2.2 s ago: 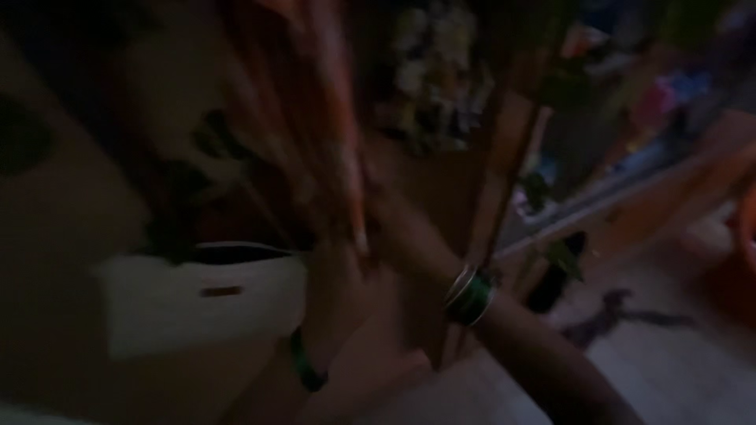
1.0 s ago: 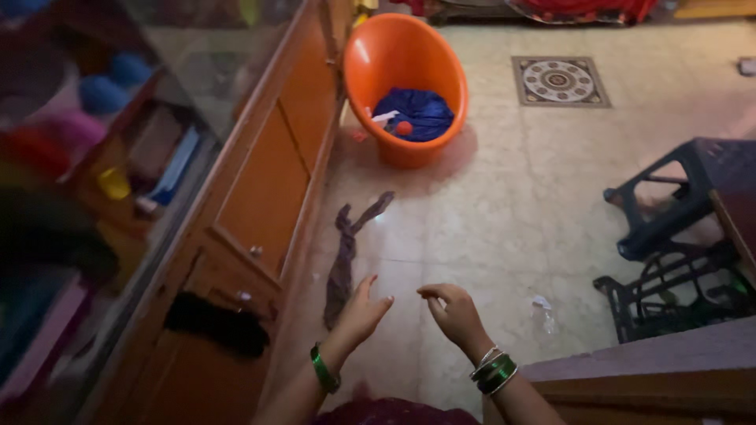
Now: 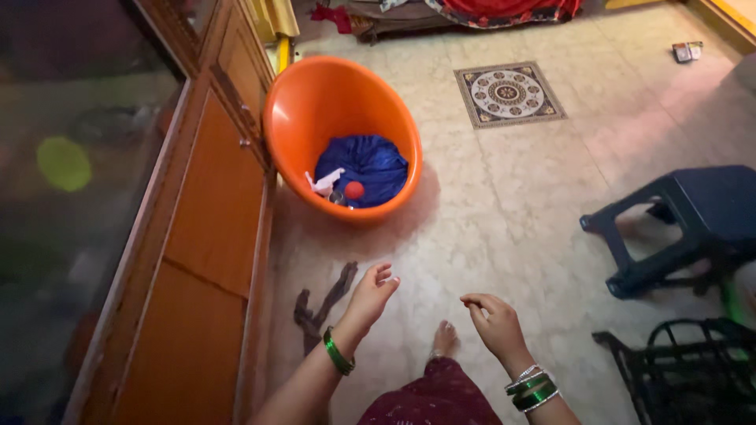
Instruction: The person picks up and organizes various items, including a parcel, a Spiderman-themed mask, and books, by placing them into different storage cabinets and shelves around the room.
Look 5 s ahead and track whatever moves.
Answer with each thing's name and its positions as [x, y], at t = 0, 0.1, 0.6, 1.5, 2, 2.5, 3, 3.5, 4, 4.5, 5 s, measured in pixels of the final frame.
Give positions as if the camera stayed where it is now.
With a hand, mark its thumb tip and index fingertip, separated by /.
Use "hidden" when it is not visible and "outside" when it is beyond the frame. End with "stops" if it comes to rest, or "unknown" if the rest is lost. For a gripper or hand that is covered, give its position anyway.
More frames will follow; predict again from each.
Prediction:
left hand: [396, 281]/[389, 266] [400, 260]/[394, 249] [415, 170]/[412, 164] [436, 86]/[438, 85] [545, 39]/[546, 44] [657, 53]/[662, 61] [755, 86]/[753, 99] outside outside outside outside
right hand: [471, 305]/[465, 300] [476, 280]/[471, 276] [495, 200]/[490, 198] [509, 128]/[505, 129] [598, 101]/[594, 95] [690, 102]/[690, 103] [724, 147]/[723, 152] outside outside outside outside

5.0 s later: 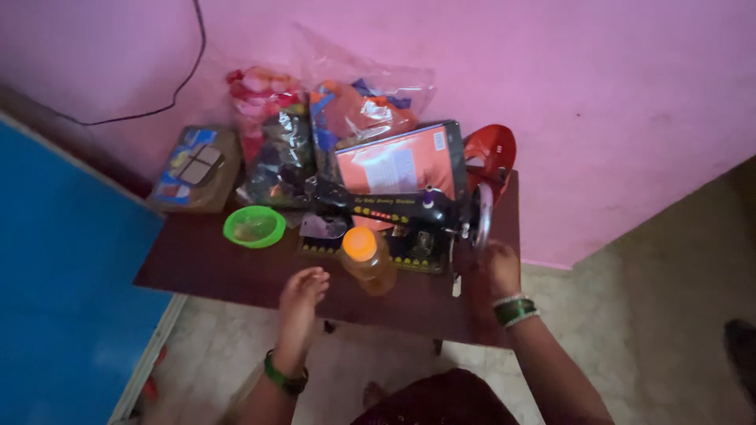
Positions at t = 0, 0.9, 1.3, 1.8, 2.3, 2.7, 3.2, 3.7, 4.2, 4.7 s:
red Spiderman mask: [489, 159] [501, 176] [517, 181] [511, 181] [532, 177] [530, 178] [533, 180] [530, 189] stops
small gold beaded jewelry: hidden hidden hidden hidden hidden hidden hidden hidden [409, 227] [388, 277]
left hand: [316, 274]/[318, 269] [440, 250]/[441, 241] [493, 274]/[495, 268] [495, 280]/[496, 274] [457, 271]/[457, 266] [435, 234]/[425, 225] [437, 218]/[423, 202] [438, 225]/[418, 209] [430, 245]/[422, 229] [440, 263]/[434, 260]
right hand: [488, 244]/[480, 244] [527, 201]/[529, 199] [546, 203]/[553, 192] [498, 228]/[492, 212] [503, 219]/[502, 213] [504, 215]/[502, 210] [513, 204]/[512, 200] [543, 217]/[540, 215] [509, 242]/[504, 239] [515, 249]/[512, 246]

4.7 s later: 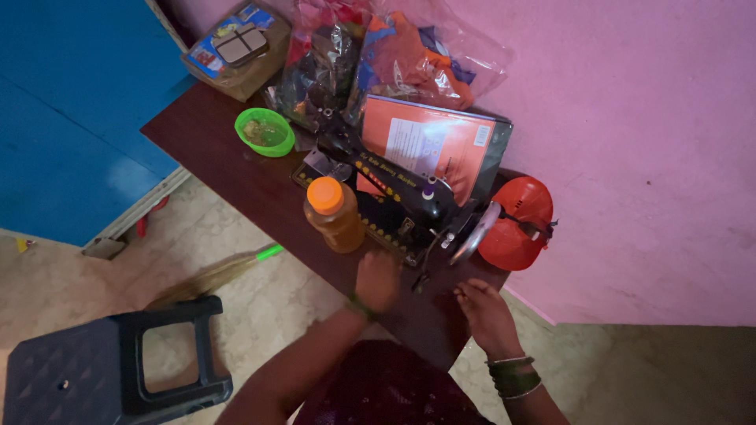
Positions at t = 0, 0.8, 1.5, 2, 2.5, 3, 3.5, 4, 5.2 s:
small gold beaded jewelry: [330, 266] [236, 352] [185, 326] [165, 276] [227, 262] [207, 250] [183, 234] [173, 204] hidden
left hand: [394, 271]/[391, 266] [230, 324]/[255, 317] [161, 298]/[186, 288] [208, 254]/[213, 252] [182, 196]/[208, 202] [173, 198]/[205, 204] [171, 211]/[193, 211] [178, 215]/[190, 214] [188, 185]/[214, 191]
right hand: [472, 288]/[470, 284] [268, 324]/[259, 322] [196, 295]/[182, 300] [172, 255]/[165, 265] [234, 250]/[230, 254] [214, 237]/[209, 241] [183, 219]/[182, 228] [173, 208]/[174, 210] [152, 214]/[147, 197]

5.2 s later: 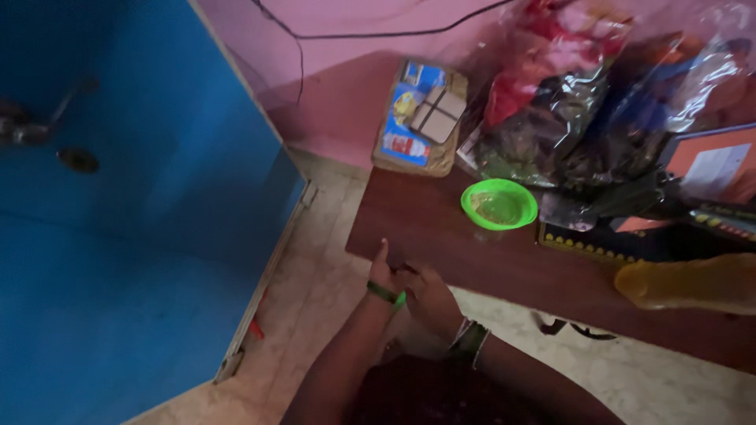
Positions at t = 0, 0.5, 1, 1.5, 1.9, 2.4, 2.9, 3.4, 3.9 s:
brown parcel with blue label: [421, 119] [421, 119] [414, 114] [418, 115] [391, 127] [338, 177] [496, 249] outside outside
small beige checkered wallet: [437, 114] [435, 104] [454, 154] [452, 160] [441, 165] [419, 155] [471, 161] [471, 161] hidden
left hand: [380, 241]/[400, 240] [357, 230]/[325, 238] [380, 165]/[367, 166] [374, 145]/[379, 147] [346, 157]/[355, 158] [289, 230]/[289, 219] [390, 229]/[414, 221] [576, 315]/[584, 318] outside
right hand: [408, 288]/[398, 271] [412, 136]/[427, 91] [441, 176]/[456, 132] [444, 178]/[460, 138] [437, 181]/[444, 137] [416, 160]/[425, 133] [626, 230]/[581, 209] outside outside

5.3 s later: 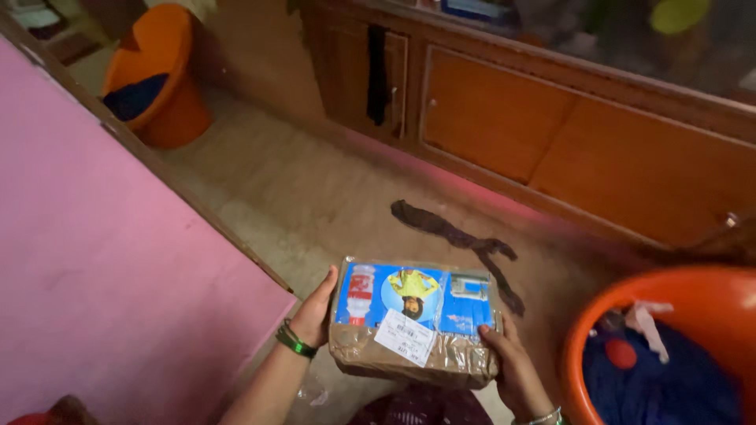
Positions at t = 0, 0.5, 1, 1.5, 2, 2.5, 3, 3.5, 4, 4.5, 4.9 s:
brown parcel with blue label: [413, 321] [401, 194] [326, 126] [258, 70] [196, 51] [118, 41] [75, 28] [31, 32] outside outside outside
left hand: [332, 263]/[370, 274] [326, 169]/[354, 174] [253, 123]/[283, 127] [195, 70]/[219, 70] [146, 54]/[161, 56] [69, 37]/[82, 42] [30, 23]/[45, 27] outside/[4, 39] outside outside outside
right hand: [485, 325]/[486, 302] [467, 159]/[456, 161] [363, 78]/[364, 80] [288, 33]/[284, 46] [221, 22]/[219, 37] [145, 17]/[146, 30] [103, 11]/[105, 22] [48, 11]/[53, 20] [8, 16]/[10, 25] outside outside

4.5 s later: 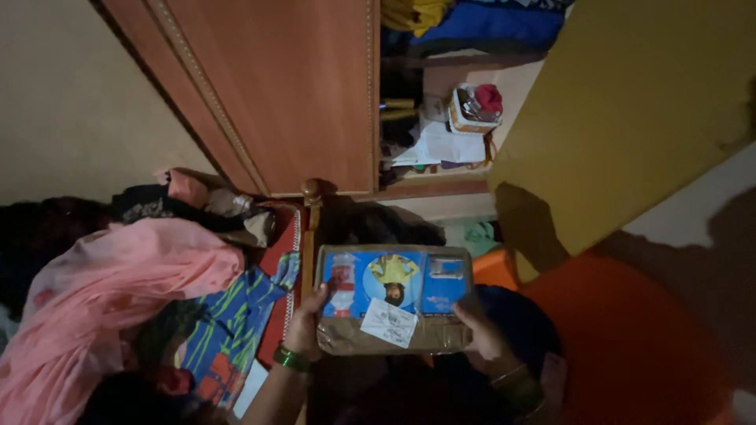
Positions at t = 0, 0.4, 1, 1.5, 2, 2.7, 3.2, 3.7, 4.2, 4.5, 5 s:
brown parcel with blue label: [395, 299] [393, 234] [411, 184] [409, 154] [403, 156] [391, 157] [365, 163] hidden hidden hidden hidden
left hand: [322, 286]/[343, 281] [334, 210]/[356, 212] [372, 167]/[383, 172] [384, 160]/[388, 164] [383, 163]/[381, 167] [381, 170]/[373, 171] [375, 172]/[366, 172] [378, 169]/[368, 168] [385, 174]/[374, 171] [397, 165]/[389, 156] [454, 157]/[455, 152]
right hand: [458, 303]/[453, 289] [461, 249]/[444, 238] [454, 197]/[449, 194] [438, 141]/[432, 139] [419, 137]/[413, 128] [406, 143]/[398, 139] [367, 146]/[359, 144] [367, 151]/[358, 150] [380, 146]/[372, 145] [395, 148]/[387, 146] [484, 168]/[479, 161]

